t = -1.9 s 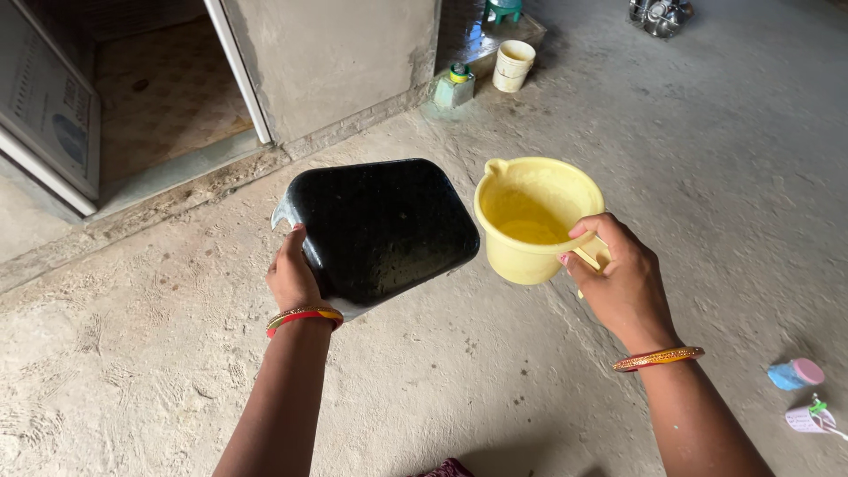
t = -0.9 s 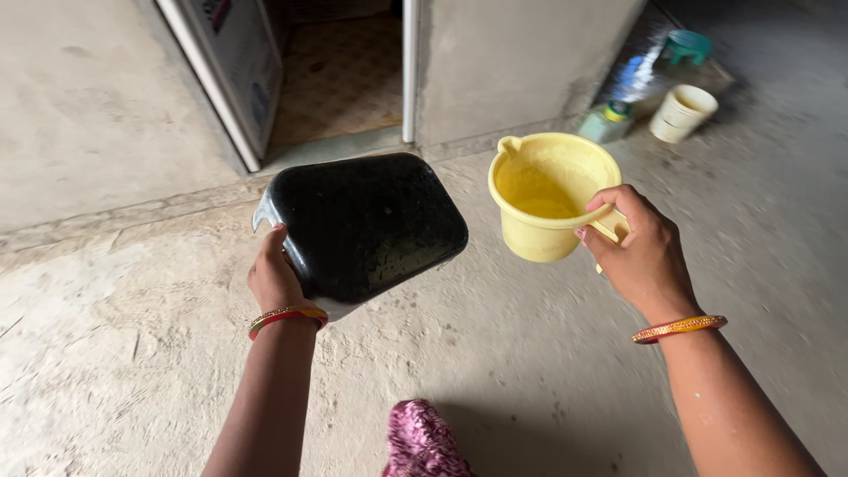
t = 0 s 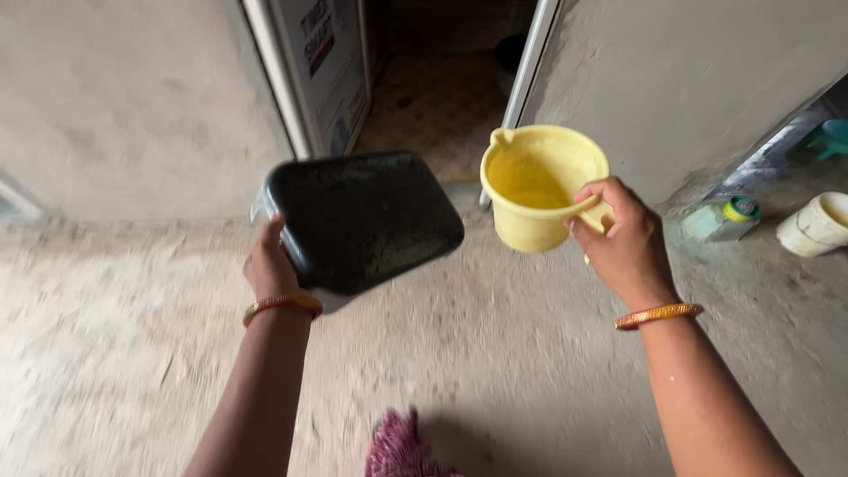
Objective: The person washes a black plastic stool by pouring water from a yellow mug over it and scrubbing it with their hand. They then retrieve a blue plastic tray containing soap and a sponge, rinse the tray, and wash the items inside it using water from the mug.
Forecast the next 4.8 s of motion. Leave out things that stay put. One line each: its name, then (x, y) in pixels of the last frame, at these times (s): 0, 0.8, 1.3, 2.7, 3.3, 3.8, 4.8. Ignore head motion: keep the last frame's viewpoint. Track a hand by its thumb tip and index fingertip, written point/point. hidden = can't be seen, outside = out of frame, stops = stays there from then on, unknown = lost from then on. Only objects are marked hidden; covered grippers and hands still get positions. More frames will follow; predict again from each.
black plastic stool: (360, 223) (350, 167) (351, 163) (359, 149) (358, 149) (326, 122) (332, 125)
yellow plastic mug: (542, 186) (518, 160) (505, 138) (508, 158) (552, 147) (557, 125) (550, 160)
left hand: (276, 219)/(291, 230) (272, 172)/(286, 182) (278, 172)/(285, 191) (307, 177)/(313, 186) (322, 179)/(325, 188) (327, 161)/(325, 165) (326, 166)/(330, 169)
right hand: (572, 222)/(586, 202) (543, 189)/(556, 165) (528, 163)/(540, 144) (495, 195)/(515, 170) (528, 183)/(554, 161) (549, 155)/(561, 134) (552, 179)/(551, 174)

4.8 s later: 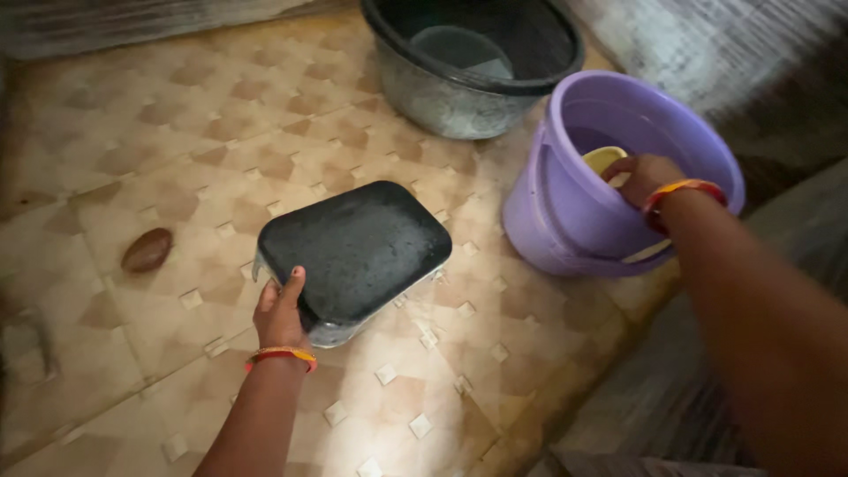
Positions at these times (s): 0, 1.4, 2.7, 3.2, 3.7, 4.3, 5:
black plastic stool: (354, 254) (363, 268) (363, 268) (335, 280) (266, 264) (290, 247) (290, 247)
yellow plastic mug: (604, 164) (462, 272) (457, 275) (444, 288) (421, 289) (413, 255) (424, 248)
left hand: (298, 271)/(295, 263) (409, 305)/(411, 260) (330, 288)/(274, 269) (289, 292)/(235, 314) (274, 321)/(213, 301) (287, 263)/(247, 233) (320, 306)/(349, 268)
right hand: (619, 191)/(606, 181) (482, 285)/(469, 264) (495, 286)/(492, 263) (481, 302)/(470, 278) (461, 300)/(445, 281) (452, 257)/(438, 235) (450, 253)/(425, 238)

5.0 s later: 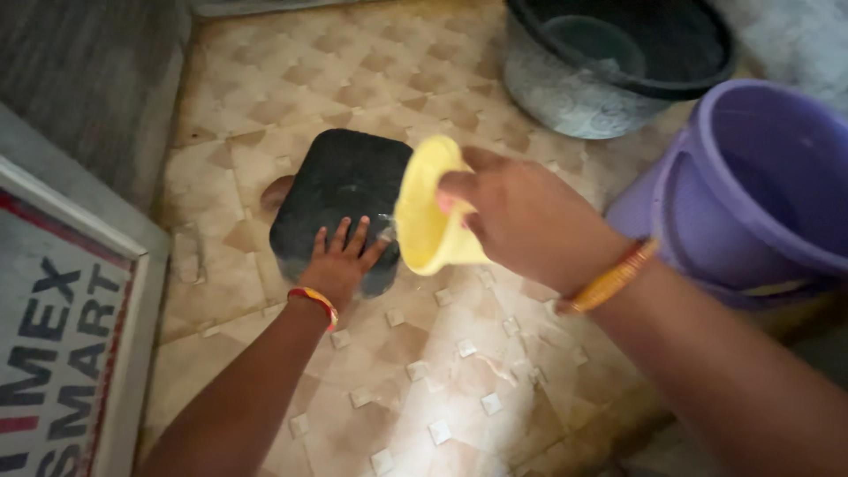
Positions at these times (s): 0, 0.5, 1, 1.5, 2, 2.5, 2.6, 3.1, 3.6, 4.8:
black plastic stool: (341, 205) (396, 195) (398, 261) (426, 259) (431, 254) (432, 258) (433, 256) (436, 255) (445, 251) (448, 261)
yellow plastic mug: (435, 207) (648, 159) (776, 177) (740, 205) (732, 201) (724, 231) (724, 231) (724, 231) (738, 263) (668, 246)
purple plastic bucket: (742, 196) (742, 196) (742, 196) (742, 196) (742, 196) (826, 265) (833, 261) (817, 268) outside outside
left hand: (355, 265)/(387, 235) (395, 189)/(413, 152) (395, 205)/(418, 169) (405, 212)/(445, 166) (413, 205)/(450, 159) (415, 212)/(450, 167) (418, 211)/(452, 166) (421, 206)/(453, 158) (425, 209)/(461, 159) (429, 212)/(470, 165)
right hand: (468, 223)/(446, 204) (693, 147)/(705, 129) (778, 195)/(786, 179) (743, 225)/(739, 224) (713, 255)/(710, 229) (708, 307)/(705, 269) (711, 303)/(715, 260) (718, 294)/(704, 274) (730, 282)/(735, 274) (678, 263)/(682, 223)

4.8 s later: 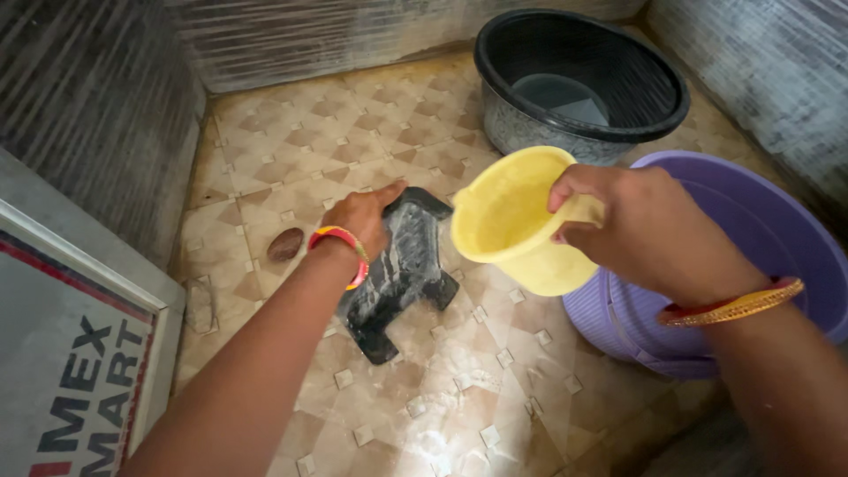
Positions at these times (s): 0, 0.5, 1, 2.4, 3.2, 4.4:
black plastic stool: (395, 272) (314, 287) (306, 295) (247, 287) (247, 287) (220, 314)
yellow plastic mug: (527, 220) (489, 237) (433, 299) (544, 123) (569, 195) (359, 207)
left hand: (368, 227)/(402, 181) (326, 362)/(364, 289) (333, 321)/(317, 257) (310, 277)/(312, 247) (317, 305)/(323, 262) (299, 349)/(296, 291)
right hand: (561, 239)/(559, 203) (534, 256)/(531, 226) (494, 312)/(478, 285) (562, 143)/(581, 122) (574, 219)/(587, 205) (414, 246)/(415, 227)

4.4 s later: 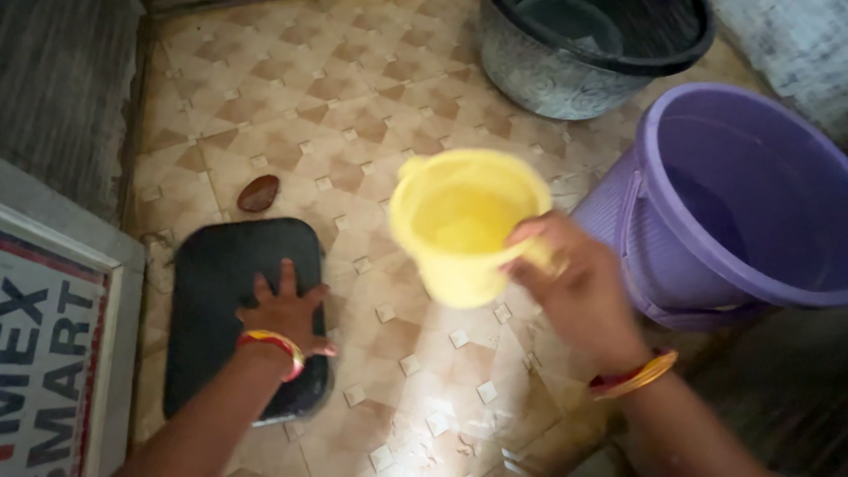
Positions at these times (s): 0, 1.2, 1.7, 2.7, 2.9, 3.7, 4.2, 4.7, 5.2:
black plastic stool: (246, 318) (178, 219) (170, 247) (170, 247) (170, 247) (170, 247) (170, 247) hidden hidden
yellow plastic mug: (469, 225) (370, 314) (386, 233) (440, 188) (452, 141) (361, 180) (433, 237) (666, 442) outside
left hand: (332, 355)/(326, 287) (276, 255)/(281, 237) (348, 216)/(360, 210) (377, 185)/(379, 179) (379, 191)/(374, 178) (321, 204)/(282, 177) (379, 233)/(382, 204) (611, 396)/(614, 369) outside
right hand: (507, 266)/(511, 244) (386, 295)/(390, 282) (438, 200)/(441, 203) (498, 183)/(492, 194) (509, 153)/(497, 162) (406, 239)/(416, 212) (472, 311)/(492, 286) outside outside

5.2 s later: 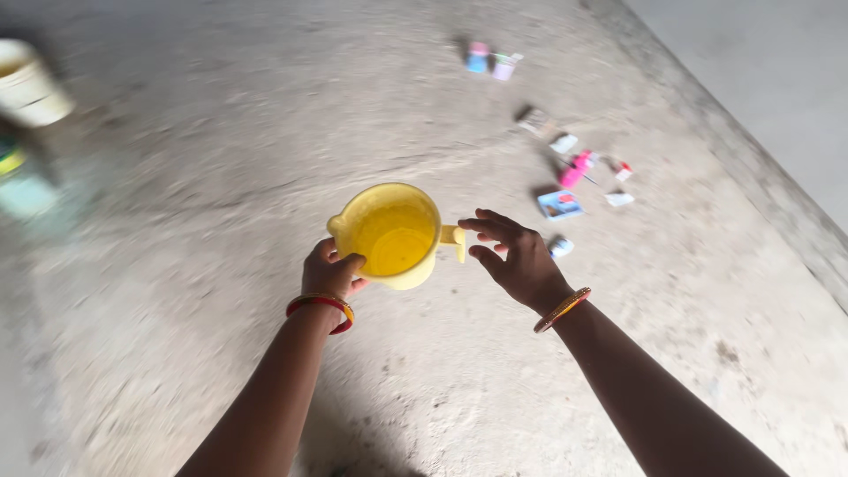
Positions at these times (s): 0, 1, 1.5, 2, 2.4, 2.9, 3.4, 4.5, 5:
yellow plastic mug: (390, 236) (475, 172) (503, 146) (514, 157) (480, 178) (456, 183) (454, 177) (515, 193) (515, 193)
blue plastic soap tray with soaps: (559, 205) (559, 205) (559, 205) (559, 205) (559, 205) (526, 188) (521, 195) (556, 145) (550, 150)
left hand: (363, 258)/(349, 240) (448, 191)/(442, 179) (473, 174)/(449, 135) (493, 175)/(488, 149) (473, 198)/(457, 190) (454, 214)/(432, 192) (454, 210)/(446, 203) (500, 170)/(496, 183) (501, 182)/(499, 191)
right hand: (471, 252)/(463, 222) (539, 209)/(539, 185) (564, 172)/(562, 149) (561, 170)/(558, 157) (544, 198)/(540, 188) (519, 214)/(530, 212) (515, 223)/(515, 227) (538, 179)/(535, 184) (539, 181)/(536, 184)

